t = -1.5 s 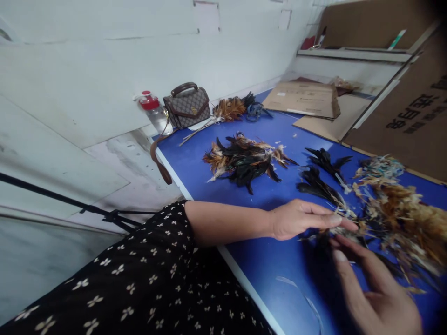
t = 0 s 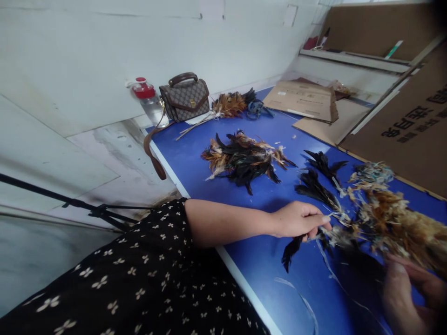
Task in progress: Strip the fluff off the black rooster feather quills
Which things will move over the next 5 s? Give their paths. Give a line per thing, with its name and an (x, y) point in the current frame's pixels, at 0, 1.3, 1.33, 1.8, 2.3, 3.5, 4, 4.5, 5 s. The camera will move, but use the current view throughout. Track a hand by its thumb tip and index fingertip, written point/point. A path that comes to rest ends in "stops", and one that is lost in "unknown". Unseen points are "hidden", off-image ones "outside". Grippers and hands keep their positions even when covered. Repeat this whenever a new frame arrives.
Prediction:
bunch of black rooster feathers: (320, 194) (387, 246) (388, 247) (347, 240) (309, 248) (300, 246) (293, 229) (306, 266) (307, 269)
left hand: (335, 220)/(328, 232) (347, 221)/(330, 221) (347, 219)/(329, 220) (331, 196)/(311, 201) (355, 225)/(322, 224) (331, 233)/(310, 228) (340, 214)/(330, 222) (357, 275)/(337, 259) (361, 279)/(335, 260)

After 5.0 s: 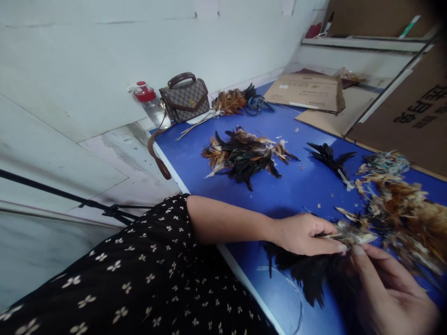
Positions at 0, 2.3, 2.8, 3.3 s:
bunch of black rooster feathers: (309, 265) (295, 253) (317, 273) (336, 274)
left hand: (366, 275)/(338, 255) (332, 247)/(314, 237) (365, 285)/(343, 261) (340, 224)/(346, 236)

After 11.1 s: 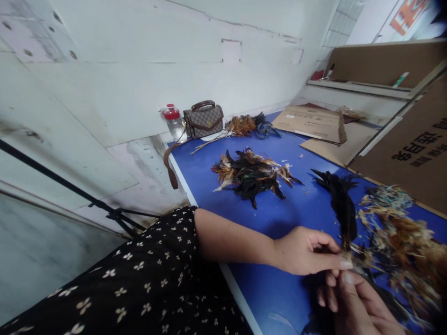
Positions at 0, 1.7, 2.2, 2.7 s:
bunch of black rooster feathers: (344, 221) (326, 300) (342, 312) (336, 305)
white tying string: hidden outside outside (442, 325)
left hand: (367, 282)/(340, 265) (327, 272)/(340, 280) (335, 271)/(349, 275) (350, 264)/(352, 267)

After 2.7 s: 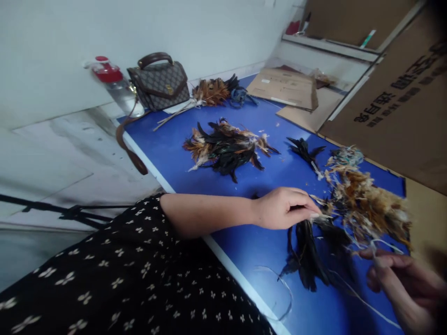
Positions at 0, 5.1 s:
bunch of black rooster feathers: (306, 249) (266, 235)
white tying string: (377, 246) (312, 237)
left hand: (319, 217)/(320, 218) (312, 247)/(312, 234)
right hand: (369, 264)/(371, 264) (327, 243)/(329, 239)

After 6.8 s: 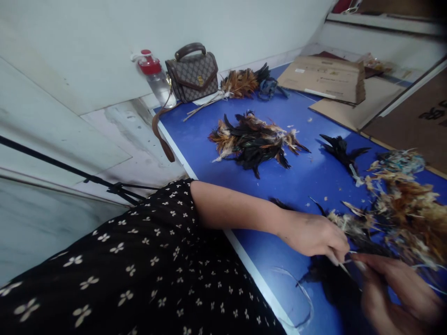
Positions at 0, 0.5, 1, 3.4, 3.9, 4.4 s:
bunch of black rooster feathers: (307, 233) (301, 240) (308, 265) (307, 288) (319, 286) (311, 281)
white tying string: (351, 259) (352, 240) (345, 248) hidden hidden hidden
left hand: (327, 271)/(338, 265) (376, 252)/(347, 238) (343, 268)/(345, 254) (342, 278)/(341, 257) (346, 269)/(340, 246) (339, 270)/(339, 252)
right hand: (361, 271)/(357, 264) (348, 258)/(345, 249) (342, 260)/(342, 256) (350, 266)/(349, 252) (344, 266)/(345, 259) unknown

